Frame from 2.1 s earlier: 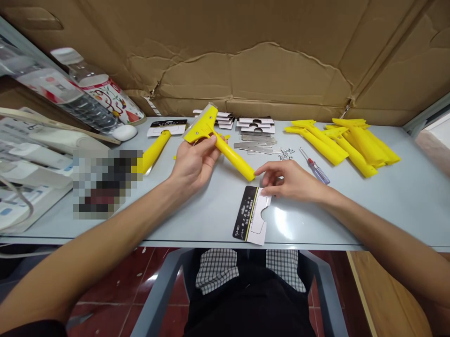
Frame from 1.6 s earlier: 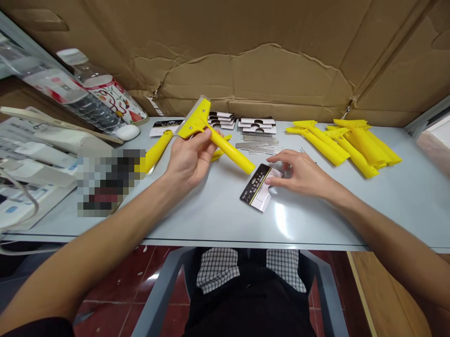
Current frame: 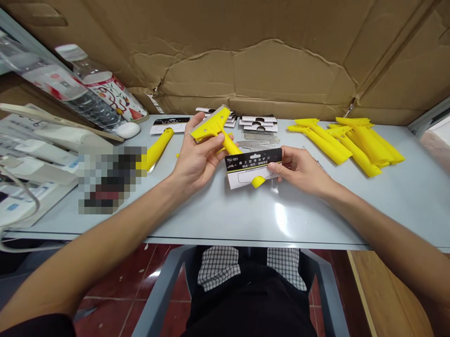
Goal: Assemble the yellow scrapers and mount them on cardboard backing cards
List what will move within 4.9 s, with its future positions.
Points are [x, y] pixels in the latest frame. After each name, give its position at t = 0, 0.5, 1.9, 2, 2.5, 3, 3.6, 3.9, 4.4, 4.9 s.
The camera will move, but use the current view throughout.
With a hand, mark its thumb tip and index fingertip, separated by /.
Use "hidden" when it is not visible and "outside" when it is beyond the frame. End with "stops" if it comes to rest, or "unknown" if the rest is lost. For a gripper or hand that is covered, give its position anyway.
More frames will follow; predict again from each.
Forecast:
yellow scraper with blade: [228, 142] [242, 156] [257, 163] [257, 162] [262, 182] [264, 187] [266, 196] [263, 199] [264, 190] [263, 189]
black and white backing card: [254, 168] [251, 177] [247, 145] [243, 140] [250, 150] [252, 154] [256, 164] [258, 168] [262, 163] [262, 162]
left hand: [228, 136]/[207, 117] [241, 144]/[226, 130] [250, 153]/[236, 134] [244, 149]/[229, 128] [249, 155]/[241, 138] [251, 157]/[242, 142] [247, 162]/[245, 155] [248, 164]/[251, 164] [256, 173]/[261, 163] [238, 202]/[240, 179]
right hand: [262, 170]/[269, 166] [256, 184]/[257, 168] [260, 186]/[263, 150] [259, 189]/[258, 152] [257, 185]/[255, 162] [261, 171]/[266, 153] [267, 163]/[266, 154] [272, 168]/[269, 165] [276, 163]/[275, 161] [281, 196]/[280, 175]

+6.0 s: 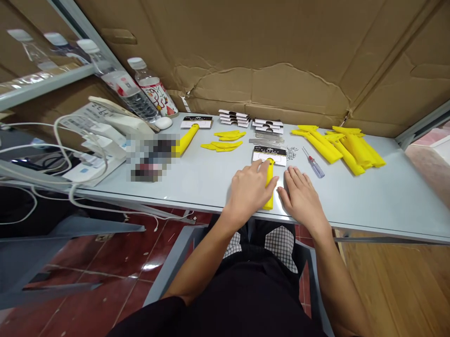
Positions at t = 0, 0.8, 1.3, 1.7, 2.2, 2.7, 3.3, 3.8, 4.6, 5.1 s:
yellow scraper with blade: [270, 175] [262, 159] [202, 122] [200, 127] [198, 131] [199, 138] stops
black and white backing card: [269, 155] [266, 152] [205, 112] [205, 115] [205, 119] [210, 119] [204, 119] stops
yellow scraper body: [324, 142] [324, 142] [324, 142] [324, 142] [324, 142] [324, 142] [324, 142] [324, 136] [325, 128] [274, 158]
left hand: [275, 176]/[269, 163] [258, 174]/[264, 162] [207, 131]/[210, 120] unknown
right hand: [280, 187]/[284, 172] [280, 188]/[285, 172] [279, 188]/[285, 172] [280, 189]/[284, 172] [280, 188]/[284, 173] [280, 188]/[284, 173] [309, 150]/[310, 143] unknown

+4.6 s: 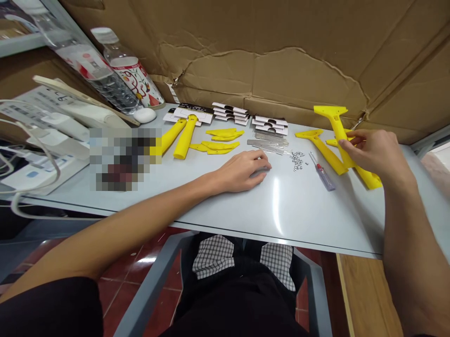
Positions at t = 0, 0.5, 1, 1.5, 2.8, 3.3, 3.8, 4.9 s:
yellow scraper body: [340, 134] [279, 172] [269, 186] [269, 189] [269, 186] [273, 183] [267, 195] [269, 188]
left hand: [265, 174]/[271, 171] [262, 147]/[264, 153] [265, 158]/[268, 164] [267, 165]/[267, 155] [263, 157]/[262, 150] [261, 155]/[261, 148] [267, 158]/[270, 158] [265, 160]/[270, 163]
right hand: [340, 142]/[342, 140] [275, 183]/[281, 178] [293, 161]/[294, 166] [314, 139]/[306, 142] [298, 160]/[295, 163] [278, 173]/[286, 154] [283, 170]/[286, 155] [289, 152]/[285, 153]

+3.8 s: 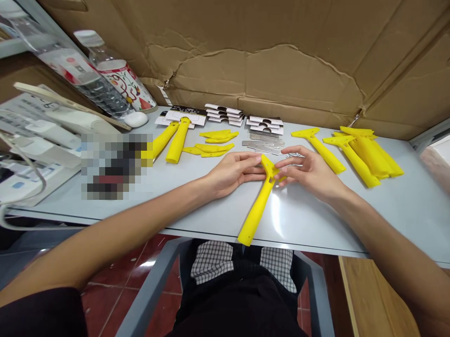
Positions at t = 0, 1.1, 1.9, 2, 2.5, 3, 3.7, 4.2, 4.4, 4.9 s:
yellow scraper body: [261, 199] [265, 191] [265, 190] [265, 190] [264, 190] [263, 193] [263, 194] [263, 194] [264, 193] [265, 204]
metal scraper blade: hidden [267, 150] [265, 148] [265, 148] [268, 150] [268, 155] [278, 154] [274, 150] [285, 147] [296, 173]
left hand: [263, 159]/[265, 159] [261, 161]/[266, 164] [260, 160]/[265, 164] [260, 160]/[265, 163] [260, 159]/[265, 160] [259, 161]/[266, 161] [260, 161]/[266, 164] [260, 160]/[268, 162] [261, 160]/[267, 163] [268, 169]/[270, 175]
right hand: [278, 171]/[282, 155] [286, 152]/[282, 153] [282, 149]/[280, 150] [283, 148]/[280, 150] [288, 157]/[291, 160] [283, 161]/[287, 164] [294, 148]/[298, 143] [288, 152]/[295, 149] [295, 146]/[301, 143] [278, 161]/[282, 144]

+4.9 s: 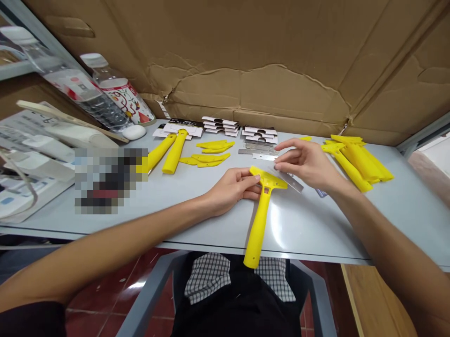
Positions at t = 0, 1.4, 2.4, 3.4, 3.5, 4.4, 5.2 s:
yellow scraper body: [262, 212] [245, 197] [261, 213] [261, 214] [260, 214] [252, 211] [262, 206]
metal scraper blade: [289, 180] [272, 186] [271, 174] [267, 175] [267, 174] [260, 172] [261, 167]
left hand: [264, 176]/[266, 182] [248, 161]/[249, 166] [267, 176]/[269, 181] [267, 177]/[267, 184] [265, 175]/[267, 183] [253, 169]/[258, 176] [253, 169]/[256, 171]
right hand: [272, 169]/[275, 152] [286, 194]/[282, 191] [273, 173]/[277, 182] [271, 178]/[271, 183] [271, 178]/[271, 183] [272, 178]/[273, 179] [272, 174]/[273, 172]

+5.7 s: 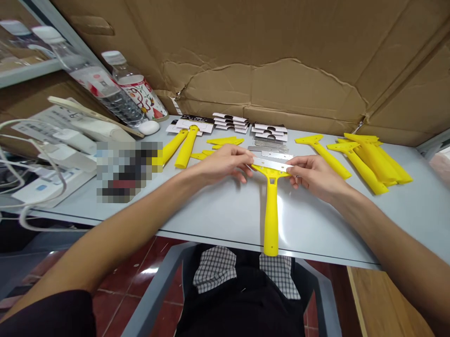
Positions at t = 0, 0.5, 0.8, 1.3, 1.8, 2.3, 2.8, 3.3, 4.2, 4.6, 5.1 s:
yellow plastic clamp plate: [226, 154] [229, 154] [229, 153] [247, 142] [273, 163] [275, 166] [277, 166] [277, 162] [279, 164] [276, 169] [275, 168]
left hand: [258, 162]/[258, 166] [229, 158]/[234, 158] [226, 153]/[231, 156] [234, 126]/[232, 120] [256, 154]/[258, 150] [260, 157]/[260, 153] [263, 158]/[260, 154] [263, 159]/[259, 158] [270, 168]/[272, 161] [266, 167]/[268, 164] [262, 165]/[264, 161]

